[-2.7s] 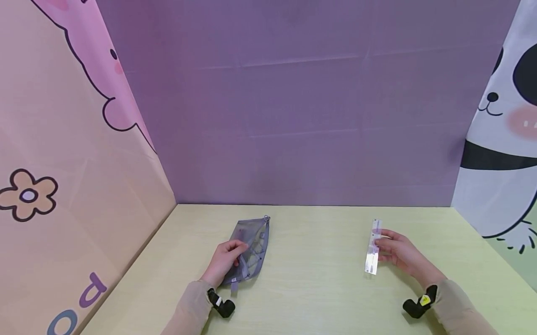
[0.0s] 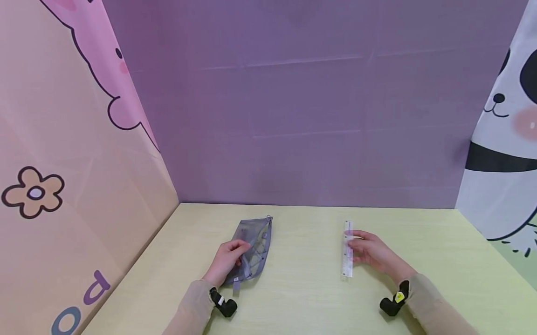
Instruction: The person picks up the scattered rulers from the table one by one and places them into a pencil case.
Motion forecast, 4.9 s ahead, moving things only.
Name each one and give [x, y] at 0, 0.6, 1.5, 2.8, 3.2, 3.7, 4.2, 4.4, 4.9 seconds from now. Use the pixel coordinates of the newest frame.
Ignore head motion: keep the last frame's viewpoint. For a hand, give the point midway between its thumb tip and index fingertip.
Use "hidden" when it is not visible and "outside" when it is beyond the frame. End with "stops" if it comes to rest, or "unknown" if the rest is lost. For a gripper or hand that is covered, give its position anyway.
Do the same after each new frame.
clear plastic ruler: [348, 249] [342, 248] [327, 248] [302, 251] [296, 251] [289, 250] [281, 251] [278, 252] [270, 252]
right hand: [337, 237] [331, 236] [317, 236] [293, 236] [288, 236] [281, 236] [274, 236] [271, 238] [263, 238]

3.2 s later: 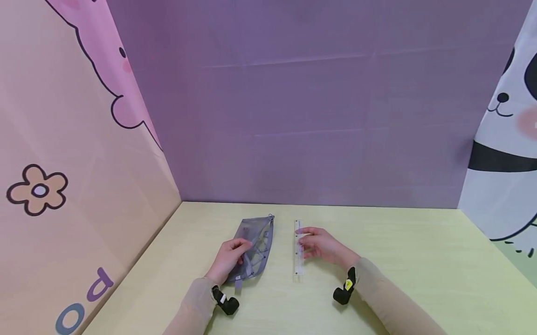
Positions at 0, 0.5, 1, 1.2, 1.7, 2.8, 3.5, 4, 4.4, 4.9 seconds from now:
clear plastic ruler: [298, 250] [291, 249] [283, 250] [279, 251] [272, 251] [264, 248] hidden hidden hidden hidden
right hand: [290, 235] [283, 235] [276, 235] [272, 237] [265, 237] [257, 235] [257, 238] [257, 240] [258, 240] [266, 241]

